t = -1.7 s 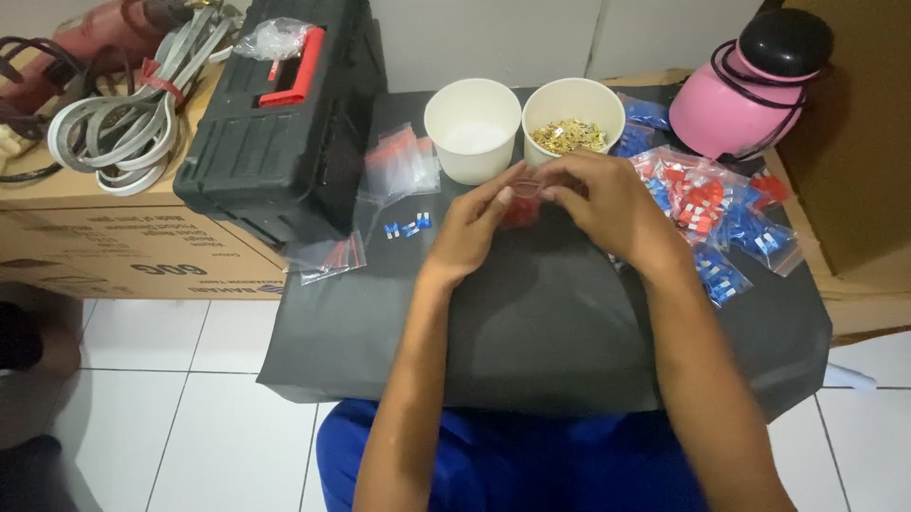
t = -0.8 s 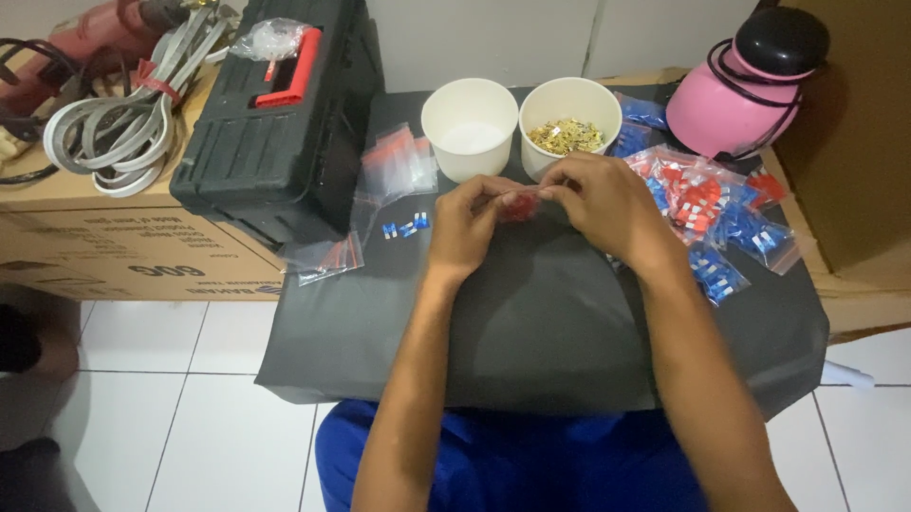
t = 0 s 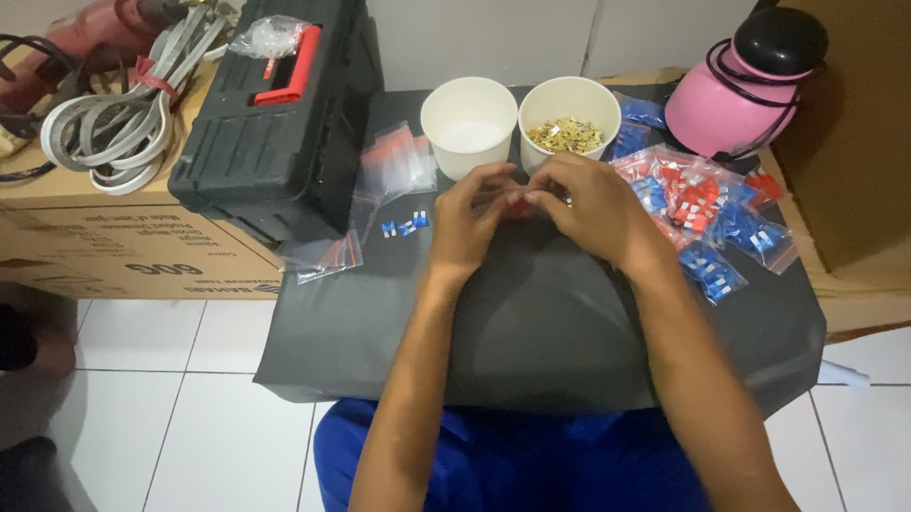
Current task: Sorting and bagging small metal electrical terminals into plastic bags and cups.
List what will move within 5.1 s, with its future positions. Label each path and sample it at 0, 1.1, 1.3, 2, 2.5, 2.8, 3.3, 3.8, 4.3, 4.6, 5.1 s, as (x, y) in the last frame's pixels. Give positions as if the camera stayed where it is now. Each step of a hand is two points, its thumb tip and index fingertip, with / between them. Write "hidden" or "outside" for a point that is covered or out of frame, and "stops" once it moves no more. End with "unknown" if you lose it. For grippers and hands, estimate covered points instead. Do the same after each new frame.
small zip bag of red fuses: (517, 205) (517, 204) (518, 205) (519, 203) (521, 181) (519, 177) (520, 167) (517, 156) (598, 179) (660, 197) (671, 210)
left hand: (516, 193)/(515, 165) (515, 193)/(503, 146) (517, 194)/(499, 147) (513, 190)/(511, 191) (532, 199)/(514, 171) (523, 193)/(514, 172) (526, 182)/(521, 172) (511, 176)/(508, 160) (592, 200)/(576, 180) (655, 216)/(651, 198) (667, 217)/(665, 195)
right hand: (533, 202)/(533, 195) (529, 196)/(527, 191) (532, 199)/(531, 194) (539, 190)/(540, 189) (540, 167)/(544, 161) (528, 194)/(535, 181) (519, 199)/(528, 174) (534, 174)/(536, 157) (615, 192)/(625, 148) (690, 211)/(699, 162) (701, 219)/(698, 187)

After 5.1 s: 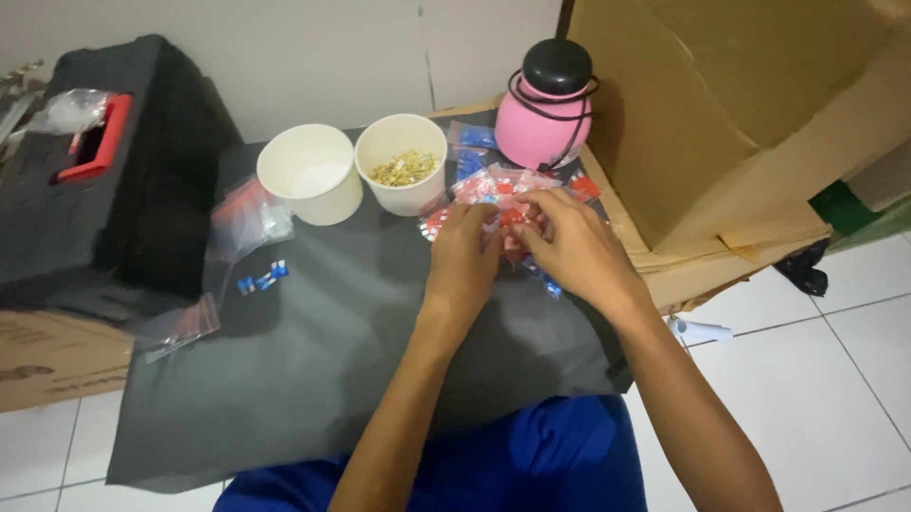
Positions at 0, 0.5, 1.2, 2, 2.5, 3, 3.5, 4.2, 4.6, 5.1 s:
small zip bag of blue fuses: (451, 272) (451, 272) (451, 272) (451, 272) (451, 272) (451, 272) (451, 272) (464, 256) (448, 254) (339, 242)
blue blade fuse: (279, 269) (279, 269) (270, 277) hidden hidden hidden hidden hidden hidden (406, 274)
left hand: (502, 231)/(496, 211) (403, 248)/(403, 236) (262, 306)/(258, 289) (272, 292)/(284, 286) (341, 295)/(347, 286) (390, 286)/(390, 278) (420, 283)/(414, 276) (453, 273)/(454, 252) (456, 269)/(439, 239) (342, 218)/(345, 240)
right hand: (521, 229)/(515, 202) (417, 250)/(407, 227) (273, 300)/(266, 278) (293, 284)/(289, 277) (367, 280)/(369, 278) (420, 277)/(414, 271) (493, 238)/(484, 229) (492, 253)/(490, 229) (477, 234)/(480, 234) (356, 223)/(366, 227)

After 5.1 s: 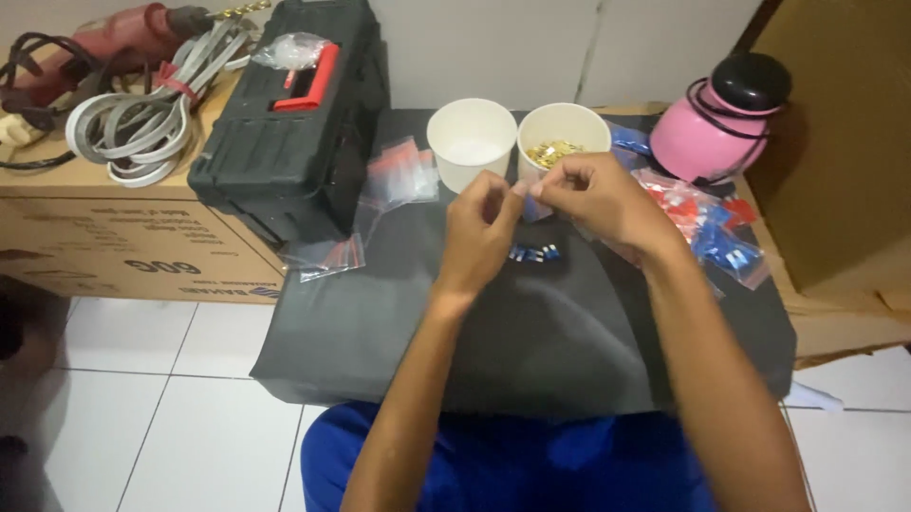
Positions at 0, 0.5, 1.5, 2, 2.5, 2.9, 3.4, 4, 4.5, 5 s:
small zip bag of blue fuses: (532, 203) (513, 203) (516, 209) (515, 208) (513, 210) (511, 209) (515, 217) (517, 222) (519, 219) (498, 212)
left hand: (522, 184)/(513, 206) (525, 205)/(509, 221) (520, 221)/(514, 224) (524, 223)/(514, 235) (513, 218)/(513, 230) (522, 227)/(517, 238) (503, 218)/(499, 236) (540, 238)/(532, 188) (541, 243)/(527, 188) (517, 218)/(504, 176)
right hand: (531, 193)/(535, 199) (519, 204)/(514, 212) (523, 210)/(524, 225) (522, 207)/(521, 224) (523, 193)/(526, 212) (516, 212)/(521, 229) (523, 217)/(527, 228) (531, 211)/(525, 224) (538, 203)/(527, 218) (543, 243)/(539, 229)

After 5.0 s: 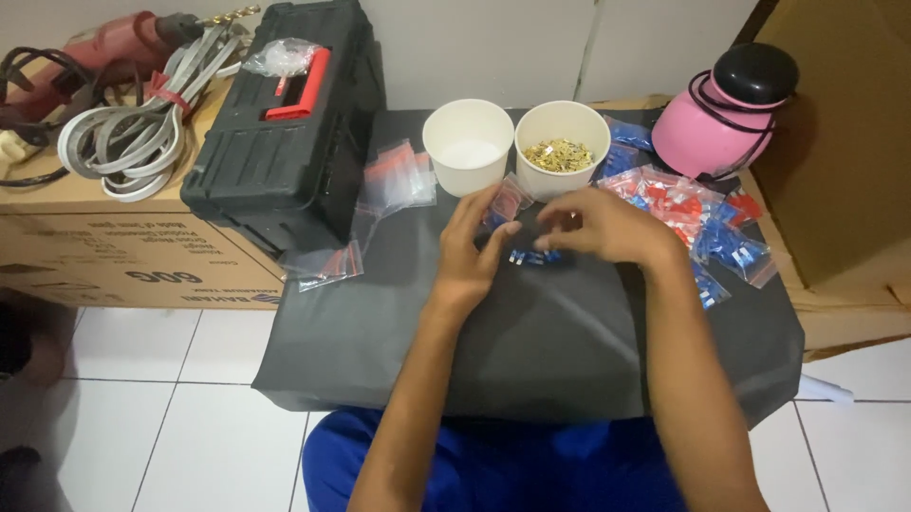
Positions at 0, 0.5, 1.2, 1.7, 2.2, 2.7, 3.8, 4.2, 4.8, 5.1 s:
blue blade fuse: (552, 256) (538, 235) (515, 201) hidden hidden hidden hidden hidden hidden hidden
blue blade fuse: (535, 259) (535, 259) (535, 259) (535, 259) (535, 259) (535, 259) (535, 259) (544, 259) (519, 193) hidden
left hand: (515, 222)/(500, 180) (514, 221)/(506, 178) (520, 231)/(516, 187) (517, 227)/(513, 183) (496, 214)/(487, 178) (499, 214)/(498, 180) (494, 214)/(496, 180) (490, 206)/(496, 175) (499, 216)/(511, 192) (503, 219)/(515, 192)
right hand: (543, 247)/(538, 232) (550, 237)/(547, 238) (518, 192)/(513, 194) (523, 189)/(519, 187) (521, 263)/(513, 246) (519, 219)/(522, 210) (528, 209)/(518, 201) (542, 264)/(540, 251) (523, 196)/(520, 187) (514, 199)/(513, 193)

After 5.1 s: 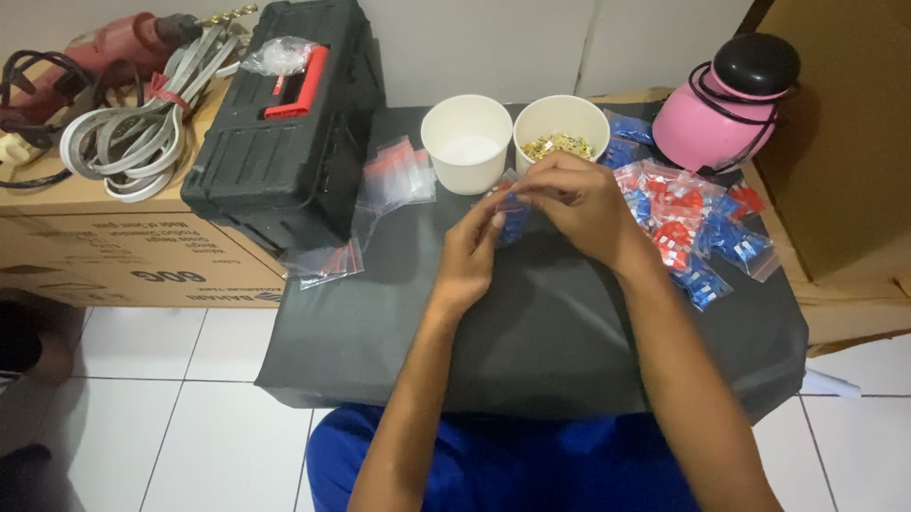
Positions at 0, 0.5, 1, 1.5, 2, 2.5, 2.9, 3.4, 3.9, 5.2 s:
small zip bag of red fuses: (672, 242) (672, 242) (672, 242) (672, 242) (672, 242) (672, 242) (672, 242) hidden hidden (711, 263)
small zip bag of blue fuses: (511, 218) (504, 215) (507, 229) (511, 231) (513, 237) (518, 231) (517, 240) (544, 214) (574, 220) (622, 218)
left hand: (502, 215)/(515, 188) (481, 203)/(494, 193) (499, 208)/(502, 214) (506, 211)/(495, 187) (512, 220)/(501, 183) (506, 211)/(501, 208) (502, 214)/(502, 216) (534, 227)/(522, 201) (567, 230)/(551, 206) (600, 261)/(595, 230)
right hand: (513, 195)/(511, 189) (523, 198)/(526, 178) (520, 214)/(522, 212) (523, 218)/(527, 215) (522, 220)/(518, 220) (528, 213)/(528, 212) (536, 229)/(534, 227) (566, 209)/(557, 204) (579, 234)/(581, 178) (626, 264)/(611, 229)

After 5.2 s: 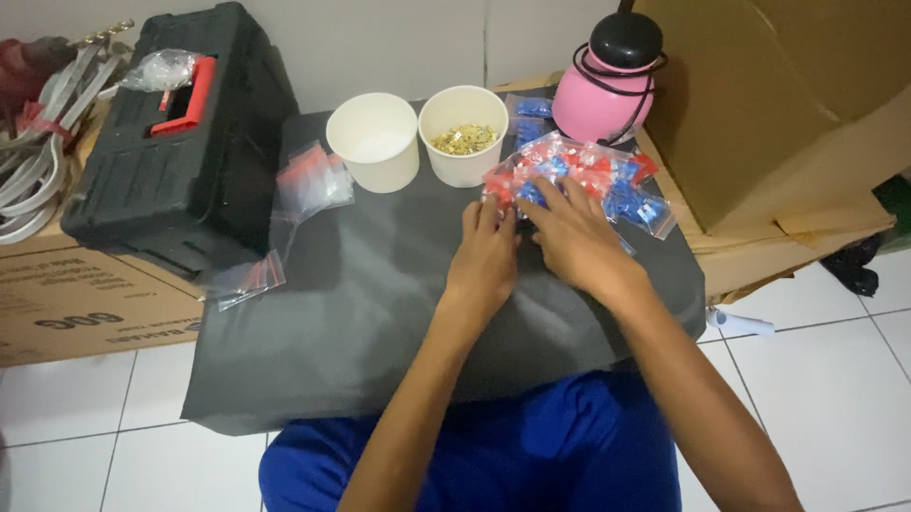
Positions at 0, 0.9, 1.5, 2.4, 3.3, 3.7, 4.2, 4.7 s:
small zip bag of red fuses: (605, 225) (581, 216) hidden hidden hidden hidden hidden hidden
paper cup of brass terminals: (463, 135) (463, 135) (463, 135) (463, 135) (458, 140) (437, 184) (390, 186) (386, 189)
left hand: (518, 239)/(510, 210) (544, 248)/(533, 211) (547, 247)/(542, 205) (516, 214)/(519, 207) (430, 173)/(401, 156) (402, 212)/(398, 180) (345, 191)/(351, 184) (334, 196)/(338, 172)
right hand: (540, 238)/(522, 206) (585, 261)/(580, 220) (554, 232)/(543, 196) (527, 203)/(522, 169) (493, 170)/(487, 107) (445, 194)/(466, 140) (408, 188)/(410, 139) (415, 205)/(410, 152)

